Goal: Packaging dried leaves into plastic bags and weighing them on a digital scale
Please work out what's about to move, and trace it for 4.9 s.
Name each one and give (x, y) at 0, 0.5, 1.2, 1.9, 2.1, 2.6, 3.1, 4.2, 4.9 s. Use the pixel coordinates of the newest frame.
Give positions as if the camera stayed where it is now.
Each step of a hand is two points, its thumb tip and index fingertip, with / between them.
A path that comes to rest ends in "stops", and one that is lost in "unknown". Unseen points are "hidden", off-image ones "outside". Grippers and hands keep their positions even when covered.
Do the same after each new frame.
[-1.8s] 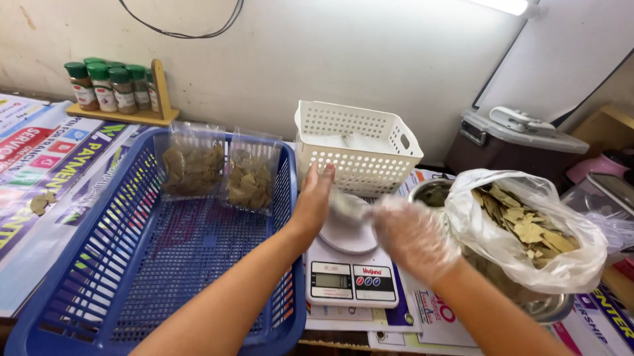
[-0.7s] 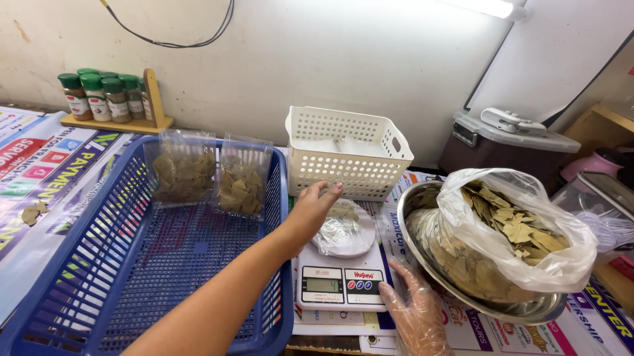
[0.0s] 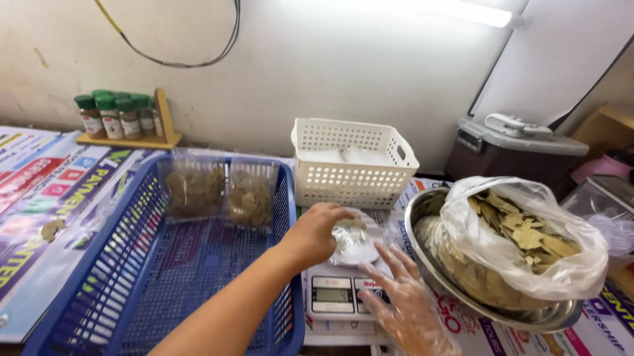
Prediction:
small clear plastic bag of bay leaves: (353, 240) (358, 227) (351, 235) (345, 228) (342, 223) (340, 222) (341, 221) (341, 222) (344, 227)
dried bay leaf: hidden hidden hidden hidden hidden (502, 198) (307, 303) hidden (372, 257)
left hand: (323, 237)/(355, 218) (341, 266)/(366, 205) (364, 278)/(361, 208) (365, 263)/(356, 202) (364, 258)/(354, 200) (365, 256)/(352, 198) (361, 260)/(351, 199) (363, 250)/(351, 198) (357, 263)/(353, 196)
right hand: (362, 293)/(359, 266) (378, 252)/(378, 219) (373, 229)/(363, 222) (493, 216)/(483, 208) (502, 212)/(496, 200) (522, 195)/(508, 185) (368, 193)/(355, 183) outside/(287, 318) (372, 252)/(363, 247)

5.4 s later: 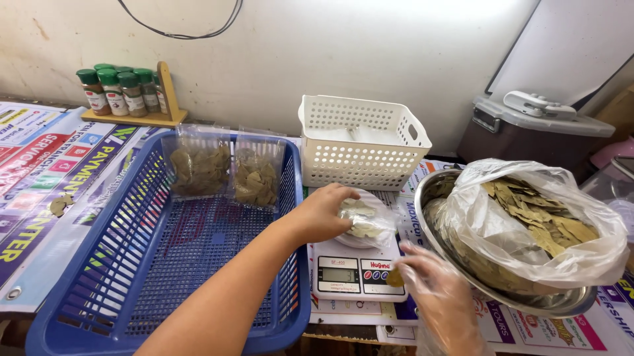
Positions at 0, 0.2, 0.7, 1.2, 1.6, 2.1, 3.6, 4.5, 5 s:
small clear plastic bag of bay leaves: (365, 218) (365, 218) (364, 219) (365, 221) (366, 220) (365, 220) (356, 197) (364, 218) (364, 216)
dried bay leaf: (395, 277) (413, 287) (418, 285) (422, 265) (422, 262) (427, 259) (369, 194) hidden hidden
left hand: (348, 223)/(360, 198) (353, 219)/(360, 201) (351, 216)/(359, 203) (350, 216)/(359, 205) (350, 215)/(359, 205) (347, 213)/(359, 206) (339, 210)/(355, 185) (336, 205)/(354, 184) (342, 211)/(355, 198)
right hand: (399, 272)/(395, 263) (429, 290)/(419, 281) (433, 291)/(438, 281) (434, 291)/(436, 275) (431, 291)/(435, 275) (430, 290)/(435, 271) (377, 191)/(372, 176) (410, 273)/(401, 253) (430, 293)/(427, 289)

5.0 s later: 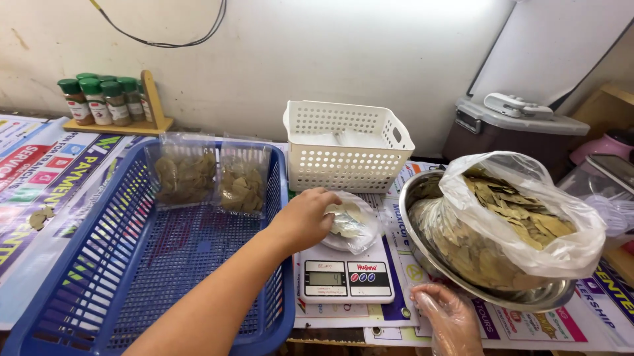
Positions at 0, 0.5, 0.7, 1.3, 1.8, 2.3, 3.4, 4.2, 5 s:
small clear plastic bag of bay leaves: (350, 221) (351, 223) (350, 222) (352, 221) (349, 220) (349, 220) (342, 200) (348, 192) (343, 192)
left hand: (328, 216)/(341, 203) (331, 221)/(342, 210) (327, 226)/(346, 214) (330, 227)/(343, 212) (325, 222)/(328, 211) (311, 223)/(332, 201) (333, 217)/(332, 207) (330, 208)/(329, 214) (336, 206)/(339, 205)
right hand: (417, 295)/(414, 292) (418, 296)/(415, 291) (417, 295)/(415, 291) (417, 296)/(412, 293) (417, 296)/(412, 292) (416, 294)/(413, 290) (355, 202)/(350, 194) (483, 184)/(477, 169) (558, 161)/(556, 127)

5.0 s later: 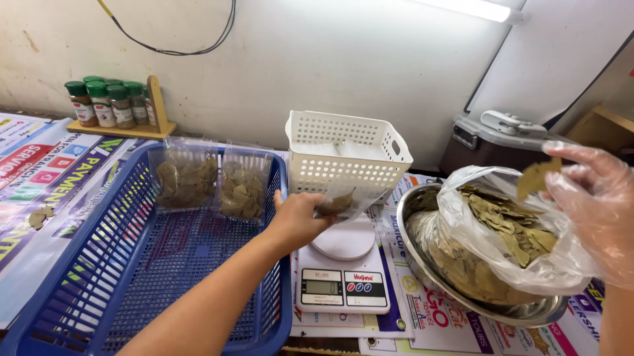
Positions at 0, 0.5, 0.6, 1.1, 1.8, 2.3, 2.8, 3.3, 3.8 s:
small clear plastic bag of bay leaves: (342, 203) (345, 204) (342, 202) (340, 209) (341, 224) stops
dried bay leaf: (536, 177) (365, 181) (354, 181) hidden hidden hidden hidden hidden hidden
left hand: (334, 216)/(337, 215) (337, 223)/(333, 216) (337, 223)/(330, 217) (339, 222)/(338, 216) (311, 220)/(333, 205) (313, 226)/(334, 209) (308, 227)/(333, 210) stops
right hand: (550, 180)/(548, 148) (377, 176)/(373, 169) (362, 176)/(360, 170) (336, 214)/(330, 211) (356, 247)/(349, 228) (412, 295)/(407, 274) (408, 295)/(402, 287) stops

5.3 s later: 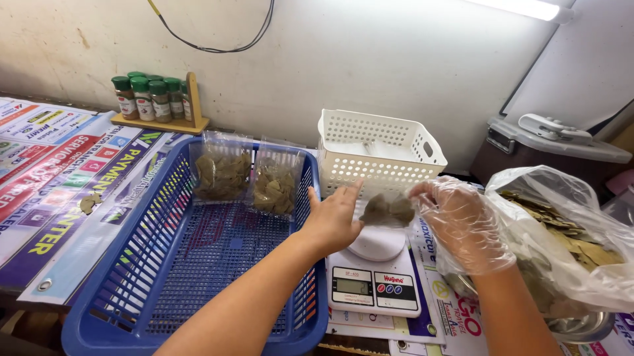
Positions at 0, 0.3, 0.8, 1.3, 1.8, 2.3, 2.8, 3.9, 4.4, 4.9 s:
small clear plastic bag of bay leaves: (386, 209) (379, 211) (382, 209) (359, 173) (210, 169) (216, 174) stops
left hand: (361, 224)/(359, 182) (372, 219)/(365, 197) (368, 206)/(370, 202) (353, 184)/(348, 180) (200, 176)/(194, 163) (192, 177)/(185, 170) (227, 189)/(207, 187) (207, 206)/(220, 208) (258, 217)/(250, 219) (312, 234)/(326, 220)
right hand: (420, 201)/(410, 201) (409, 209)/(404, 204) (384, 223)/(387, 211) (435, 277)/(435, 259) (449, 313)/(437, 305) stops

